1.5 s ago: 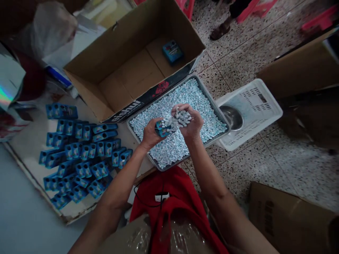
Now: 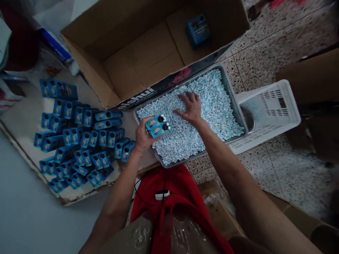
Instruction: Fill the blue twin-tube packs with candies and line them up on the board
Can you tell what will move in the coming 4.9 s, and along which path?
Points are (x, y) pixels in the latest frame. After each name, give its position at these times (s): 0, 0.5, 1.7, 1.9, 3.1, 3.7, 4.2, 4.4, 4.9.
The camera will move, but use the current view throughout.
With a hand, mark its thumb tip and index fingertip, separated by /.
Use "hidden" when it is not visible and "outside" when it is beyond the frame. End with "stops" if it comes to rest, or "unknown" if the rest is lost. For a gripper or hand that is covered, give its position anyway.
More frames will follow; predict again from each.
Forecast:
pair of blue twin-tube packs: (157, 126) (162, 125) (163, 120) (160, 124) (174, 125) (170, 134) (168, 128) (162, 128) (178, 123)
left hand: (165, 135)/(154, 119) (163, 132)/(160, 118) (170, 132)/(161, 114) (167, 134)/(158, 117) (179, 136)/(172, 118) (170, 145)/(170, 125) (167, 136)/(170, 120) (160, 134)/(164, 120) (168, 126)/(178, 118)
right hand: (175, 108)/(179, 98) (187, 109)/(186, 112) (177, 138)/(182, 123) (183, 116)/(184, 109) (185, 135)/(188, 115) (168, 148)/(168, 132) (182, 123)/(184, 113) (170, 116)/(174, 109) (195, 113)/(184, 122)

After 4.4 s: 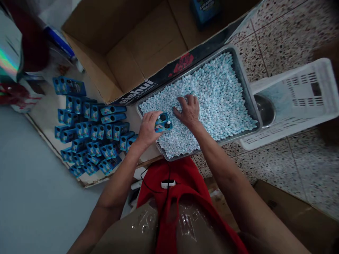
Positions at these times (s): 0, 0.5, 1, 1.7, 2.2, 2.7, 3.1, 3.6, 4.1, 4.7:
pair of blue twin-tube packs: (163, 122) (179, 117) (183, 117) (123, 125) (125, 120) stops
blue twin-tube pack: (206, 10) (206, 10) (206, 10) (206, 10) (206, 10) (176, 5) (165, 120) (154, 124) (167, 120) (175, 115)
left hand: (162, 128)/(165, 114) (169, 120)/(179, 112) (178, 124)/(180, 107) (130, 128)/(117, 120) (137, 134)/(129, 124) (129, 138)/(122, 132) (158, 137)/(147, 121) (153, 131)/(149, 121) (160, 127)/(166, 118) (171, 122)/(179, 114)
right hand: (172, 110)/(176, 101) (193, 107)/(182, 117) (209, 120)/(214, 109) (203, 81)/(212, 72) (114, 59)/(128, 74) (141, 50)/outside (153, 146)/(154, 123) (165, 104)/(162, 99) (184, 103)/(184, 109) (217, 99)/(194, 94)

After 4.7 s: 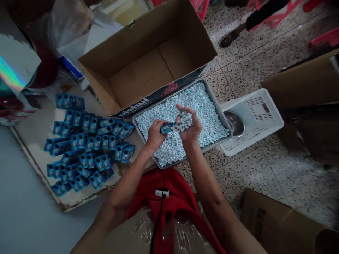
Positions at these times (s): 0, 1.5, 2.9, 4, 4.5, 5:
blue twin-tube pack: (167, 128) (154, 126) (156, 128) (164, 128) (167, 127) (139, 166)
left hand: (164, 131)/(170, 124) (156, 130)/(156, 122) (162, 131)/(159, 123) (164, 133)/(166, 125) (169, 137)/(164, 127) (133, 177)/(126, 173)
right hand: (194, 111)/(180, 108) (173, 120)/(174, 115) (171, 128)/(177, 118) (195, 112)/(188, 122) (182, 126)/(184, 125) unknown

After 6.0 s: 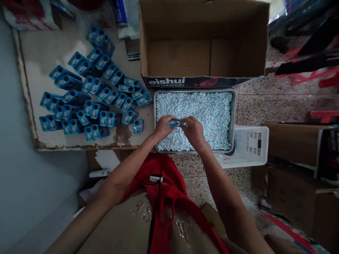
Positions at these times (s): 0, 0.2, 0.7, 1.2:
blue twin-tube pack: (176, 123) (172, 121) (139, 140) (122, 138)
left hand: (173, 128)/(177, 120) (173, 127)/(175, 119) (146, 142)/(142, 135) (124, 139)/(121, 134)
right hand: (182, 125)/(178, 122) (191, 127)/(191, 126) (167, 133)/(168, 131) (136, 131)/(137, 126)

